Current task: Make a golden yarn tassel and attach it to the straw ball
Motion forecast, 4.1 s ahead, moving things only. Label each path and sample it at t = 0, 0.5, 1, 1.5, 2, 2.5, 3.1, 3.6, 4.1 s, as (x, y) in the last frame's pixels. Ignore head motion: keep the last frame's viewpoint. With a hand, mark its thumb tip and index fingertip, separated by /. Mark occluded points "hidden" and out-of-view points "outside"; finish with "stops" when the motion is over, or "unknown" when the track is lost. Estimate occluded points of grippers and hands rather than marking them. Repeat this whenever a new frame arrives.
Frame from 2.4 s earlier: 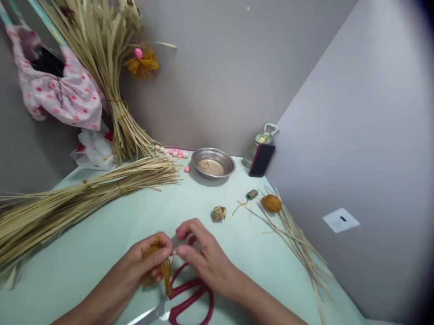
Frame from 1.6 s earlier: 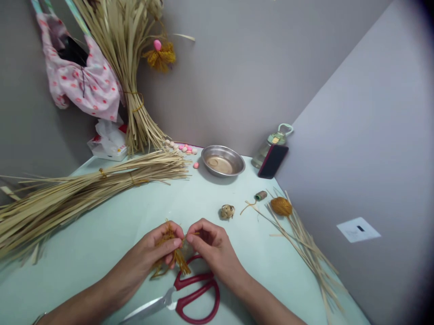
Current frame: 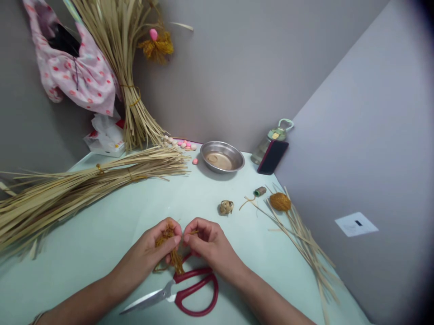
left hand: (183, 234)/(180, 241) (184, 240)/(177, 248) (185, 238)/(178, 248) (184, 238)/(179, 246) (186, 237)/(183, 240) (177, 225)/(177, 237) (177, 228)/(183, 218) (188, 240)/(183, 235) (180, 228)/(178, 231)
right hand: (182, 236)/(185, 240) (183, 248)/(185, 246) (183, 247)/(185, 245) (183, 243)/(188, 242) (183, 243)/(188, 242) (179, 245)/(185, 243) (179, 241)/(184, 240) (177, 240)/(179, 226) (179, 246)/(181, 249)

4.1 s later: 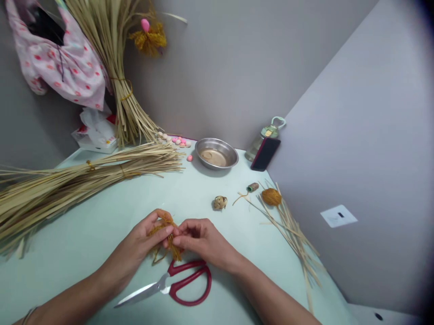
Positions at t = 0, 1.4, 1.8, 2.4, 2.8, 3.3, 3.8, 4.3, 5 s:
golden yarn tassel: (168, 237) (164, 225) (165, 229) (179, 228) (174, 234) (178, 241) (175, 231) (173, 225) (171, 229)
left hand: (174, 223)/(173, 226) (166, 210)/(167, 210) (154, 209)/(154, 198) (173, 222)/(175, 234) (174, 224)/(174, 238) (177, 228)/(177, 241) (174, 222)/(171, 239) (160, 206)/(160, 213) (152, 203)/(151, 206)
right hand: (173, 240)/(175, 243) (179, 223)/(183, 228) (174, 230)/(179, 234) (184, 217)/(185, 226) (173, 231)/(176, 223) (177, 224)/(178, 229) (172, 236)/(175, 223) (182, 219)/(186, 221) (177, 225)/(181, 226)

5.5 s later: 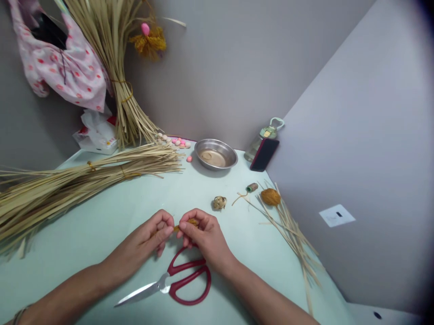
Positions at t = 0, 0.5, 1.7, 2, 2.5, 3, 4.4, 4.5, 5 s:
golden yarn tassel: (177, 228) (172, 228) (164, 243) (169, 242) (167, 244) (171, 241) (172, 240) (171, 239) (168, 241)
left hand: (174, 225)/(172, 234) (171, 221)/(169, 230) (172, 221)/(170, 233) (177, 229)/(175, 236) (179, 233)/(177, 240) (176, 226)/(175, 234) (173, 221)/(171, 227) stops
right hand: (178, 222)/(181, 224) (183, 217)/(181, 221) (170, 243)/(176, 231) (180, 223)/(181, 237) (176, 227)/(188, 250) (176, 227)/(178, 236) (173, 234)/(178, 233) (172, 233)/(177, 235) (181, 221)/(181, 224)

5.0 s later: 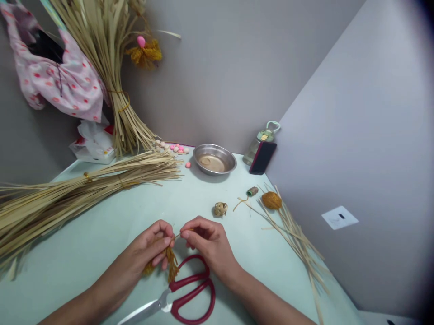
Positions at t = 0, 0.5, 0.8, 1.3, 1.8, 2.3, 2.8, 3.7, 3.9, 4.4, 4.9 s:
golden yarn tassel: (168, 255) (166, 254) (167, 254) (171, 251) (168, 255) (167, 257) (172, 256) (166, 244) (169, 245) (163, 243) (172, 254)
left hand: (173, 233)/(173, 241) (177, 236)/(174, 249) (179, 239)/(175, 250) (176, 238)/(175, 246) (181, 243)/(174, 252) (175, 236)/(171, 250) (177, 241)/(173, 254) (170, 226)/(169, 237) (170, 228)/(170, 240) (165, 223)/(166, 234) (175, 238)/(177, 252)
right hand: (181, 232)/(181, 235) (184, 230)/(180, 234) (179, 232)/(189, 252) (176, 241)/(183, 245) (179, 244)/(183, 244) (178, 243)/(183, 242) (179, 257)/(179, 250) (176, 255)/(178, 250) (176, 248)/(182, 245) (169, 261)/(174, 259) (180, 243)/(174, 236)

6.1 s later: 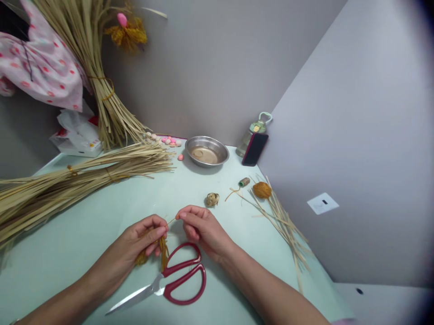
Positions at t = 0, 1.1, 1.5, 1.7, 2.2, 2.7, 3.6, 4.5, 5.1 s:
golden yarn tassel: (161, 243) (159, 246) (158, 245) (158, 247) (155, 249) (156, 248) (159, 248) (154, 251) (160, 242)
left hand: (167, 224)/(167, 235) (168, 228)/(167, 236) (169, 228)/(166, 238) (169, 230)/(166, 239) (168, 233)/(164, 243) (168, 230)/(165, 242) (171, 233)/(167, 242) (167, 232)/(162, 244) (163, 223)/(162, 233)
right hand: (180, 213)/(177, 219) (167, 228)/(173, 234) (168, 234)/(169, 234) (169, 237)/(169, 235) (170, 246)/(168, 240) (165, 246)/(168, 237) (171, 240)/(172, 238) stops

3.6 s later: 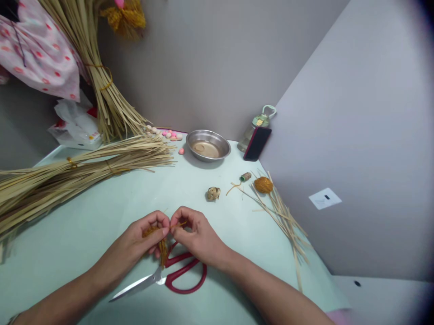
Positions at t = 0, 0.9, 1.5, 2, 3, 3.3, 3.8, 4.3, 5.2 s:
golden yarn tassel: (160, 240) (156, 242) (161, 234) (159, 240) (156, 241) (156, 240) (156, 235) (161, 230) (163, 235)
left hand: (173, 225)/(169, 234) (168, 224)/(164, 236) (164, 215)/(164, 226) (166, 222)/(165, 225) (165, 221)/(165, 226) (163, 220)/(165, 225) (164, 219)/(167, 222) (168, 222)/(169, 222) (175, 234)/(174, 231)
right hand: (172, 232)/(173, 230) (170, 236)/(170, 234) (171, 234)/(172, 231) (164, 230)/(169, 236) (186, 205)/(183, 203) (185, 201)/(182, 202) (168, 234)/(168, 239) (174, 225)/(176, 224) (180, 205)/(182, 216)

